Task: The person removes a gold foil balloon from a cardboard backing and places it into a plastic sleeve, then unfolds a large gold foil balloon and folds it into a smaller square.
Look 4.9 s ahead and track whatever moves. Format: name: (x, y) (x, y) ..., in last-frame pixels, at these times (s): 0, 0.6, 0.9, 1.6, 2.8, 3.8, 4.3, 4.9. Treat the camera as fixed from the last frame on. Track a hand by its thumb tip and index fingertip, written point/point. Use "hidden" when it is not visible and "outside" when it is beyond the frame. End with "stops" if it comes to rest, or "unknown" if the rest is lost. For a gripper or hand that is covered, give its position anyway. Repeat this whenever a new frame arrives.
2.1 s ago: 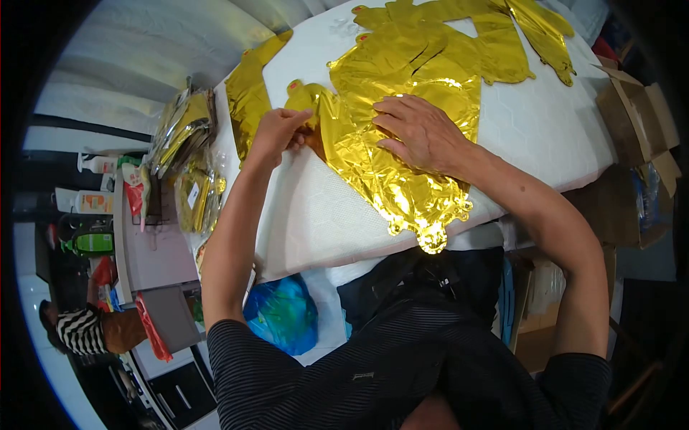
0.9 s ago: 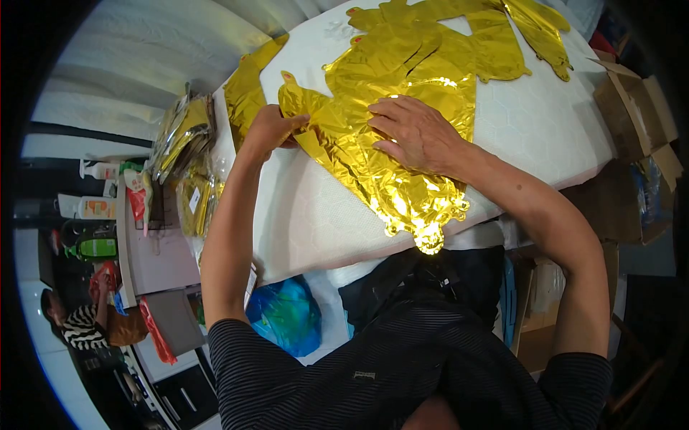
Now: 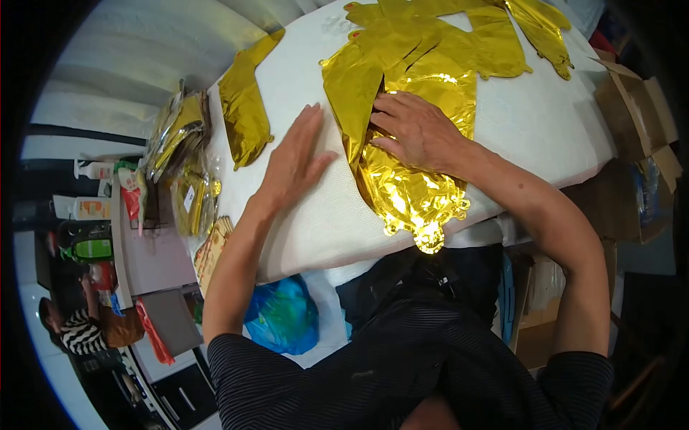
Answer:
left hand: (330, 152)/(318, 112) (365, 146)/(345, 101) (363, 143)/(341, 99) (374, 145)/(352, 102) (369, 136)/(357, 99) (373, 139)/(367, 101) (380, 149)/(367, 101) (381, 150)/(366, 99)
right hand: (381, 142)/(373, 119) (388, 140)/(376, 119) (387, 139)/(377, 121) (385, 138)/(376, 121) (384, 136)/(374, 119) (410, 217)/(379, 200) (406, 197)/(381, 183) (401, 189)/(384, 173)

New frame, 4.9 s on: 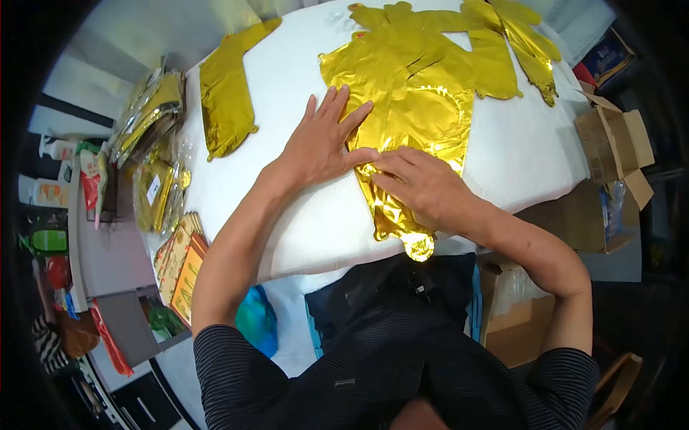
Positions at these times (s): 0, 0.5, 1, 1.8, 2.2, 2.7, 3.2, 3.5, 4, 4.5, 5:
large gold foil balloon: (406, 131) (409, 129) (413, 127) (412, 127) (414, 124) (408, 122) (393, 128) (390, 127) (390, 131) stops
left hand: (377, 153)/(366, 100) (382, 130)/(370, 87) (383, 129)/(373, 86) unknown
right hand: (397, 194)/(381, 176) (396, 195)/(381, 178) (484, 81)/(480, 85) (434, 46)/(465, 58) (417, 36)/(443, 46) (403, 31)/(412, 31) (347, 50)/(364, 52) (412, 51)/(409, 36) (392, 89)/(390, 62) (386, 111)/(372, 81) (399, 101)/(379, 69)

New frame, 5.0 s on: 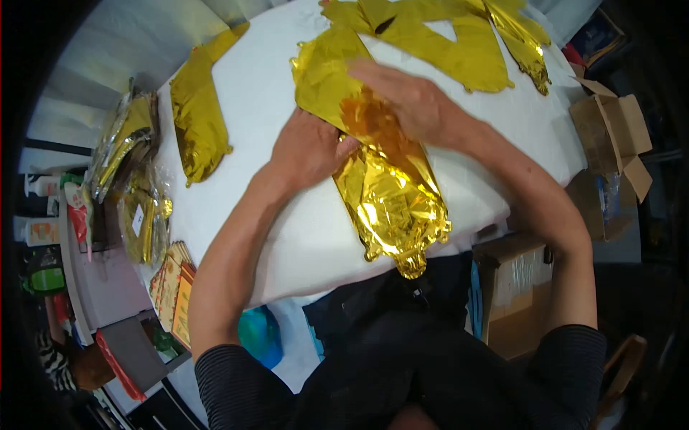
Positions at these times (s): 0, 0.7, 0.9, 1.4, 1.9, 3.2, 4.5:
left hand: (359, 138)/(354, 99) (362, 138)/(357, 103) (364, 137)/(355, 101) (363, 134)/(345, 91) (342, 160)/(337, 131) (365, 162)/(369, 126) (367, 163)/(371, 127)
right hand: (379, 105)/(355, 72) (386, 117)/(367, 93) (375, 120)/(362, 91) (374, 127)/(360, 96) (375, 126)/(362, 94) (436, 216)/(415, 172) (385, 114)/(368, 82)

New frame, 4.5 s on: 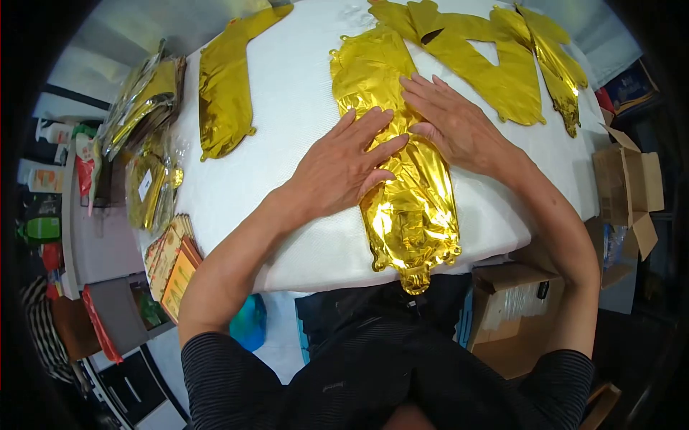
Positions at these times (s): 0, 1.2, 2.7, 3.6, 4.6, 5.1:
left hand: (391, 173)/(402, 138) (357, 88)/(334, 83) (362, 82)/(352, 72) (379, 71)/(367, 68) (414, 72)/(375, 62) (378, 73)/(370, 55)
right hand: (417, 127)/(406, 91) (397, 150)/(401, 97) stops

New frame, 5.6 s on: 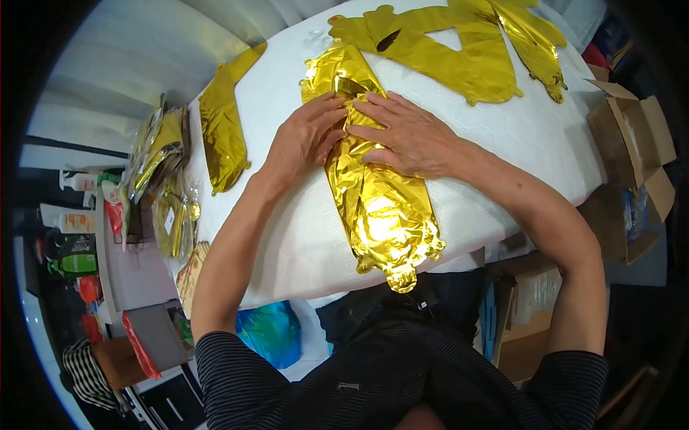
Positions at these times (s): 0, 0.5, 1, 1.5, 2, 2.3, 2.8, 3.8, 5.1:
large gold foil balloon: (370, 159) (369, 160) (368, 170) (368, 162) (369, 169) (369, 169) (368, 167) (340, 99) (344, 103)
left hand: (337, 127)/(342, 107) (332, 135)/(336, 112) (334, 136)/(342, 119) (330, 163)/(344, 146) (342, 176)/(347, 151) (342, 177)/(349, 153) (342, 177)/(349, 153) (329, 151)/(319, 128) (324, 152)/(299, 114)
right hand: (366, 159)/(350, 124) (380, 132)/(362, 107) (449, 192)/(425, 187) (446, 202)/(422, 195) (453, 198)/(440, 194) (435, 196)/(424, 187) (412, 171)/(396, 164) (361, 92)/(380, 108) (362, 97)/(385, 112)

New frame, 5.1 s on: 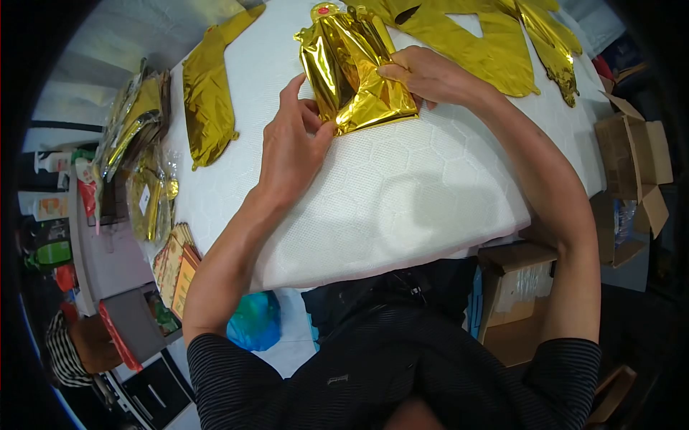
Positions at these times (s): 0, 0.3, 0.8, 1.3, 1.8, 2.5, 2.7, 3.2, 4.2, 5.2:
left hand: (329, 125)/(304, 79) (323, 117)/(294, 80) (318, 107)/(296, 72) (353, 111)/(361, 66) (353, 111)/(358, 67) (319, 120)/(304, 107) (318, 120)/(303, 104) (319, 118)/(299, 96) (366, 109)/(373, 65) (368, 112)/(376, 66)
right hand: (378, 68)/(399, 88) (376, 68)/(399, 86) (372, 70)/(401, 86) (375, 68)/(401, 86) (377, 67)/(401, 87) (379, 67)/(398, 88) (380, 66)/(397, 86) (383, 65)/(403, 85) (384, 74)/(402, 84) (438, 87)/(424, 62)

